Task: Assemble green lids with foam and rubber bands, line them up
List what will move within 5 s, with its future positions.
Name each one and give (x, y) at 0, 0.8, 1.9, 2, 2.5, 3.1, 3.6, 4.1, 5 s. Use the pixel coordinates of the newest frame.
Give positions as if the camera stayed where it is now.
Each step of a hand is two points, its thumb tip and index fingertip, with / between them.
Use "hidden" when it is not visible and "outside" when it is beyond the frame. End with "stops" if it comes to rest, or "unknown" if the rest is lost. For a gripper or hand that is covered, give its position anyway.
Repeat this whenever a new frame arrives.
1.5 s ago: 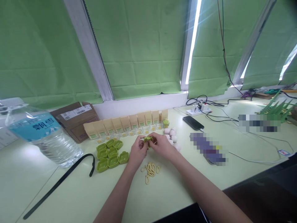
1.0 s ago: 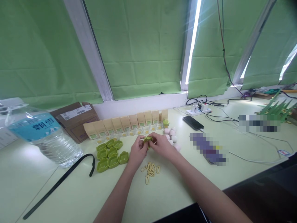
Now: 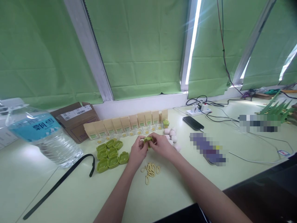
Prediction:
pale pink foam block: hidden hidden hidden hidden (160, 143) (160, 143) (157, 146) (149, 138) (148, 138)
left hand: (149, 141)/(147, 141) (149, 141)/(147, 142) (154, 146)/(151, 135) (153, 145)/(151, 135) (149, 143)/(146, 134) stops
right hand: (150, 142)/(147, 141) (150, 142)/(147, 141) (153, 140)/(149, 135) (152, 139)/(149, 134) (162, 136)/(163, 136) (155, 142)/(158, 140) (152, 147)/(158, 144) (149, 140)/(147, 133) (149, 139)/(148, 136)

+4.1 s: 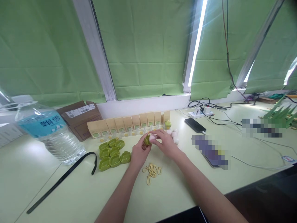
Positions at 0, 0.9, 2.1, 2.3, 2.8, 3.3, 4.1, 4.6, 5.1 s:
left hand: (151, 144)/(148, 134) (151, 145)/(150, 135) (147, 138)/(148, 137) (148, 139)/(148, 137) (148, 138)/(147, 137) (147, 139)/(149, 135) (148, 140)/(150, 138) (146, 138)/(148, 136) (145, 138)/(148, 138)

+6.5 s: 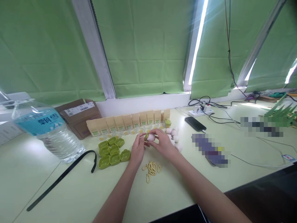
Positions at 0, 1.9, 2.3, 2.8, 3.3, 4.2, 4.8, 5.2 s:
green plastic lid: (147, 137) (147, 135) (141, 134) (135, 134) (140, 135) stops
pale pink foam block: (151, 138) (151, 135) (145, 133) (140, 132) (144, 134) (147, 136) stops
clear plastic cup with yellow sticker: hidden hidden (160, 127) (160, 127) (160, 127) hidden (151, 130) (151, 138)
left hand: (145, 136)/(147, 134) (152, 140)/(147, 133) (147, 137)/(140, 133) (142, 134)/(136, 133) (144, 134)/(141, 134) stops
right hand: (149, 141)/(149, 134) (152, 137)/(147, 146) (150, 141)/(148, 154) (151, 141)/(148, 155) (151, 140)/(150, 150) (163, 127)/(162, 125) (154, 132)/(154, 132) (151, 142)/(152, 138)

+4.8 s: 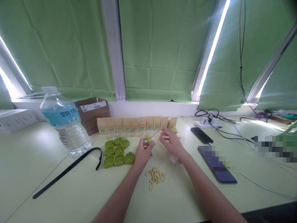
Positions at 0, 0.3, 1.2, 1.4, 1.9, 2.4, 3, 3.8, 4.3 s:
green plastic lid: (149, 141) (148, 139) (147, 138) (148, 137) (150, 138) (153, 141) (154, 142) (154, 143) (156, 147)
clear plastic cup with yellow sticker: (159, 135) (159, 143) (162, 144) (163, 143) (163, 141) (162, 142) (161, 143) (161, 143) (162, 147)
left hand: (154, 140)/(150, 140) (153, 140)/(150, 139) (151, 139)/(149, 138) (152, 139)/(150, 138) (154, 140)/(151, 139) (157, 144)/(154, 139) (158, 144)/(156, 139) (157, 143)/(158, 140) (158, 144)/(159, 141)
right hand: (161, 138)/(161, 137) (158, 147)/(159, 143) (158, 150)/(157, 136) (158, 147)/(159, 135) (159, 146)/(159, 134) (158, 147)/(157, 138) (158, 146)/(156, 138) (158, 147)/(156, 140) (158, 154)/(154, 141)

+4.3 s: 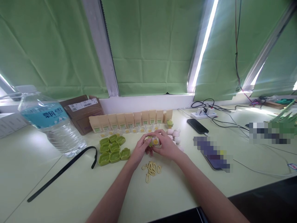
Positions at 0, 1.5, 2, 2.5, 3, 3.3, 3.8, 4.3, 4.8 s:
green plastic lid: (151, 142) (149, 134) (151, 137) (151, 138) (156, 135) (152, 135) (156, 140) (160, 134) (160, 125)
clear plastic cup with yellow sticker: (156, 141) (150, 139) (150, 140) (149, 142) (151, 137) (150, 138) (152, 142) (157, 138) (160, 135)
left hand: (151, 138)/(153, 136) (147, 134)/(146, 134) (148, 135)/(149, 136) (147, 135)/(150, 140) (154, 139)/(153, 134) (152, 139)/(151, 135) (158, 147)/(156, 135) (154, 145)/(154, 136) (153, 146)/(156, 141)
right hand: (153, 148)/(148, 136) (153, 145)/(152, 131) (151, 146)/(150, 135) (150, 148)/(151, 137) (152, 142)/(154, 133) (151, 144)/(151, 132) (157, 135)/(155, 135) (163, 131)/(162, 131) (161, 122)/(159, 122)

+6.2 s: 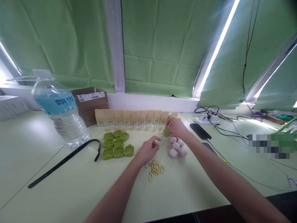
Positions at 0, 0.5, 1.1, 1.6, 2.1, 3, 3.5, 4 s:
green plastic lid: (166, 133) (166, 131) (158, 138) (158, 142) (158, 141) (162, 139) (167, 121) (164, 125)
clear plastic cup with yellow sticker: (165, 140) (165, 138) (158, 143) hidden hidden (162, 144) (167, 126) (164, 128)
left hand: (158, 146)/(161, 142) (158, 145)/(160, 141) (160, 147)/(158, 132) (160, 147)/(157, 132) (160, 147)/(157, 132) (157, 143)/(154, 132) (157, 144)/(157, 134) (156, 144)/(157, 137)
right hand: (169, 127)/(167, 127) (165, 136)/(164, 129) (160, 144)/(153, 137) (158, 141)/(156, 136) (161, 141)/(160, 142) (161, 145)/(157, 136) (167, 126)/(163, 120) (167, 129)/(163, 123)

